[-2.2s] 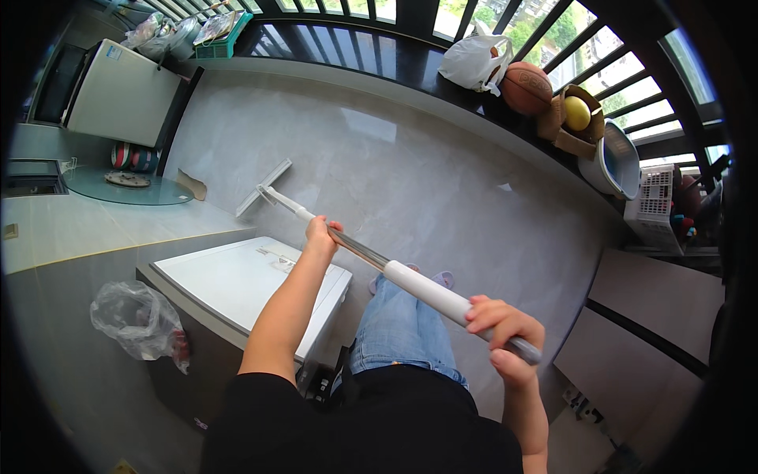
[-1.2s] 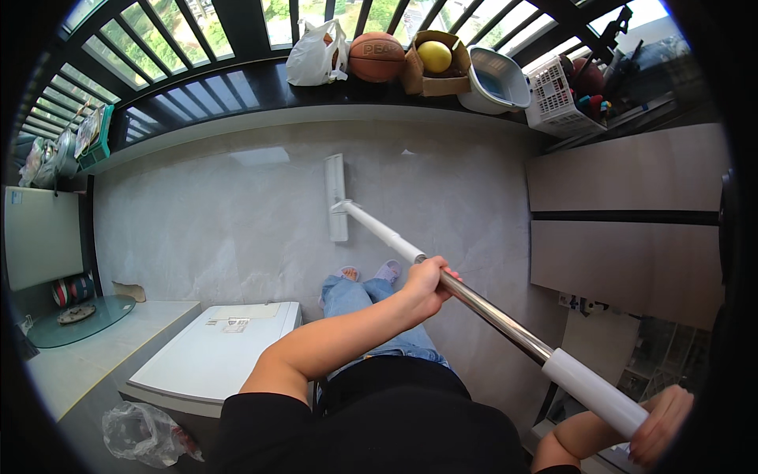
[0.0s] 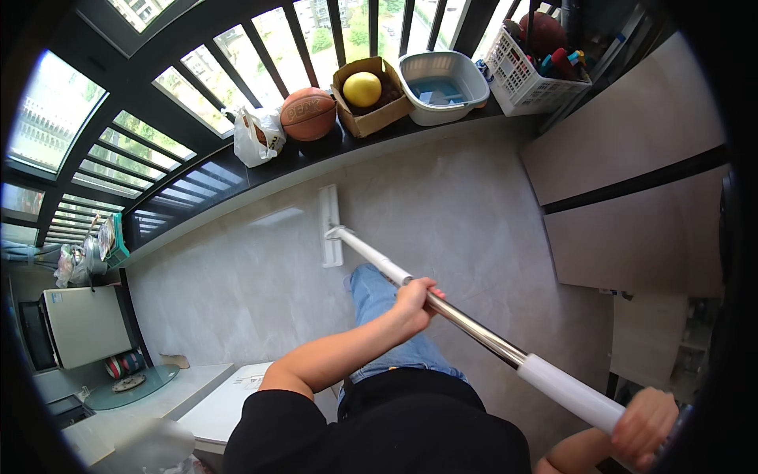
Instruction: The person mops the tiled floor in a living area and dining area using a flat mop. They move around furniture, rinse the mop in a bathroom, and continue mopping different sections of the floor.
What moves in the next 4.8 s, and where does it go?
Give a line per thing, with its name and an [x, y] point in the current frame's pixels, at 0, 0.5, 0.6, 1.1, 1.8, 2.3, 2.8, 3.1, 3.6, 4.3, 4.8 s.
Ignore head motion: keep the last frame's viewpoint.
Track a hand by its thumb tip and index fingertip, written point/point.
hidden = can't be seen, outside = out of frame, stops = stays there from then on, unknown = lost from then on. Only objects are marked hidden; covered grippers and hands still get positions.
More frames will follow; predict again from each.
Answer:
white flat mop with metal pole: [450, 312] [324, 234] [360, 231] [507, 273] [488, 243] [559, 404] [582, 368] [577, 246] [598, 316] [607, 224] [582, 219]
left hand: [434, 281]/[429, 284] [309, 242]/[305, 242] [341, 240]/[340, 239] [486, 269]/[488, 274] [461, 231]/[461, 229] [538, 392]/[535, 393] [559, 348]/[554, 349] [533, 230]/[529, 231] [559, 318]/[557, 323] [565, 216]/[562, 217] [545, 207]/[544, 209]

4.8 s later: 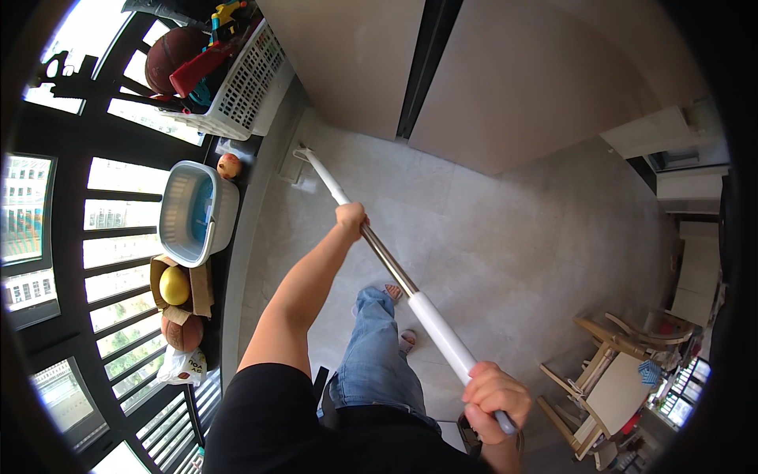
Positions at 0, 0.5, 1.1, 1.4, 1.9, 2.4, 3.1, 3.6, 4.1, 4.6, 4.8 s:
white flat mop with metal pole: [374, 242] [505, 349] [516, 363] [482, 316] [505, 381] [495, 448] [436, 404] [570, 433] [634, 364] [654, 356] [641, 384]
left hand: [359, 209]/[360, 210] [483, 300]/[471, 301] [488, 310]/[485, 306] [440, 262]/[440, 265] [494, 335]/[484, 329] [491, 413]/[488, 408] [389, 339]/[389, 338] [549, 388]/[545, 387] [610, 335]/[607, 334] [630, 321]/[628, 321] [620, 349]/[618, 350]
right hand: [471, 403]/[485, 411] outside outside [544, 454]/[547, 457] outside outside outside unknown

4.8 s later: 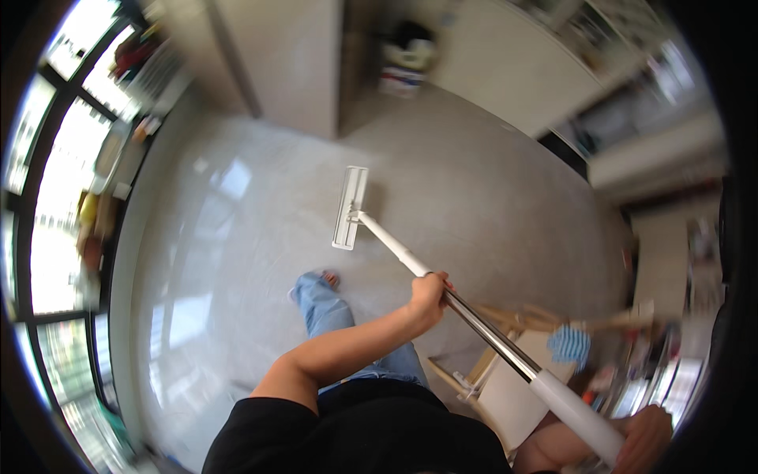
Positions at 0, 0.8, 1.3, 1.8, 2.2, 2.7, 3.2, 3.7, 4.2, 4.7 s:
white flat mop with metal pole: [462, 308] [250, 390] [356, 353] [294, 417] [306, 409] [500, 292] [410, 390] [457, 325] [473, 231] [278, 296]
left hand: [447, 274]/[445, 276] [255, 363]/[257, 362] [389, 286]/[397, 283] [312, 372]/[315, 370] [302, 384]/[304, 380] [467, 251]/[469, 253] [390, 348]/[389, 345] [428, 303]/[431, 300] [447, 205]/[445, 207] [307, 262]/[307, 265]

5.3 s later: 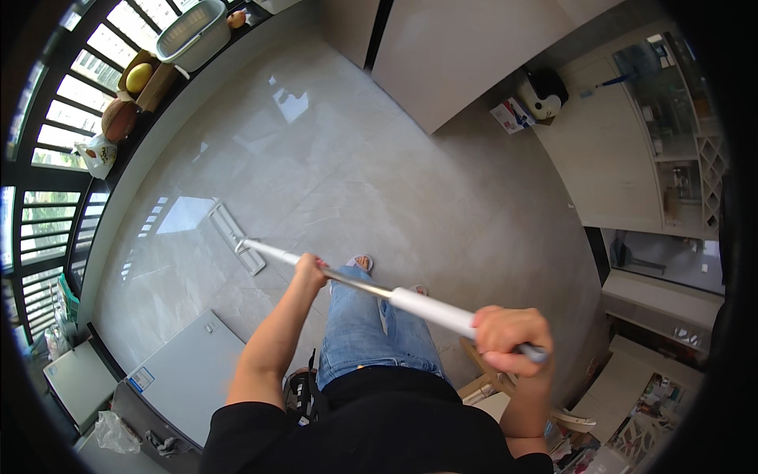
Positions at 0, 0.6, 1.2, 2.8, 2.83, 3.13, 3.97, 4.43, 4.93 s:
white flat mop with metal pole: [341, 277] [534, 319] [450, 131] [442, 149] [446, 150] [449, 163] [452, 278] [432, 353] [465, 246]
left hand: [317, 258]/[315, 258] [510, 291]/[502, 292] [419, 132]/[417, 134] [414, 139]/[409, 140] [418, 140]/[414, 141] [426, 149]/[419, 147] [439, 247]/[429, 241] [431, 322]/[421, 313] [427, 215]/[429, 222]
right hand: [492, 359]/[508, 356] [606, 433]/[607, 434] [602, 244]/[606, 249] [536, 234]/[533, 247] [537, 238]/[534, 250] [524, 266]/[523, 277] [492, 388]/[486, 397] [455, 472]/[455, 469] [546, 380]/[535, 386]

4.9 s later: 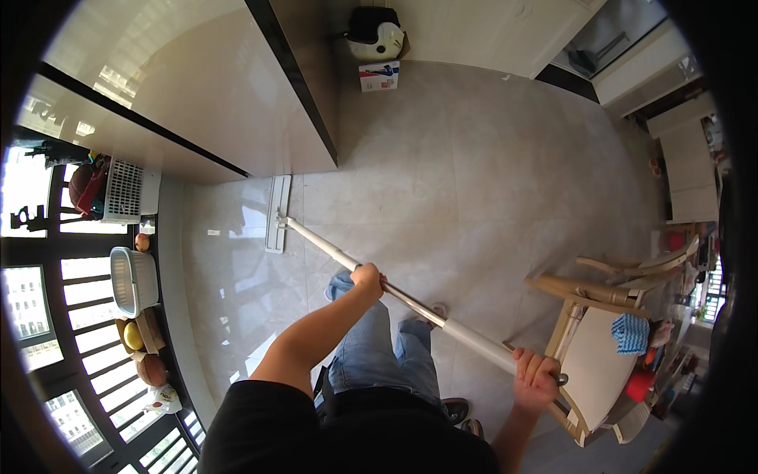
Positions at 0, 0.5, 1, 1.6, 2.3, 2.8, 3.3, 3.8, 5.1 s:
white flat mop with metal pole: [399, 295] [486, 346] [460, 326] [436, 314] [553, 261] [547, 251] [615, 153] [517, 107] [617, 189]
left hand: [371, 269]/[378, 273] [461, 314]/[463, 319] [441, 292]/[438, 293] [414, 288]/[415, 289] [533, 232]/[529, 233] [497, 234]/[495, 233] [584, 169]/[584, 168] [465, 128]/[463, 127] [556, 200]/[555, 198]
right hand: [559, 376]/[553, 384] [601, 452]/[589, 462] [565, 434]/[557, 441] [605, 411]/[599, 415] [607, 407]/[607, 415] [678, 338]/[677, 339] unknown

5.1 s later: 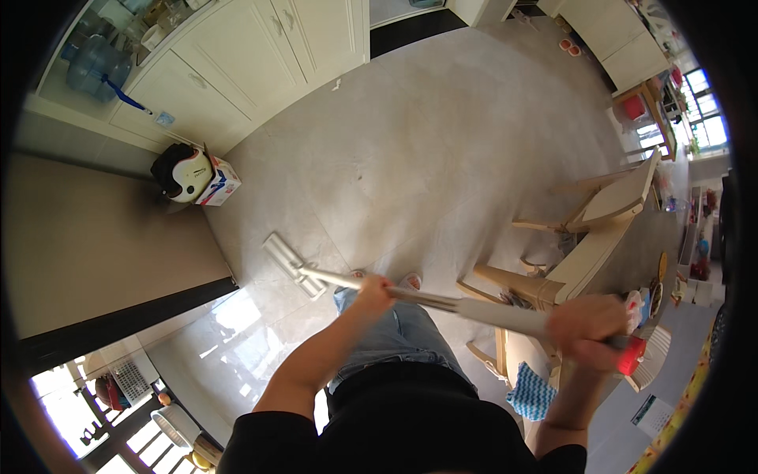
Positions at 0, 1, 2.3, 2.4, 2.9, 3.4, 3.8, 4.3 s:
white flat mop with metal pole: [409, 296] [408, 54] [590, 87] [597, 88] [582, 72] [591, 38] [540, 54] [530, 117]
left hand: [384, 276]/[381, 277] [405, 98]/[394, 105] [556, 105]/[555, 105] [562, 111]/[559, 110] [544, 94]/[543, 95] [573, 49]/[574, 53] [511, 86]/[511, 88] [489, 162]/[489, 164]

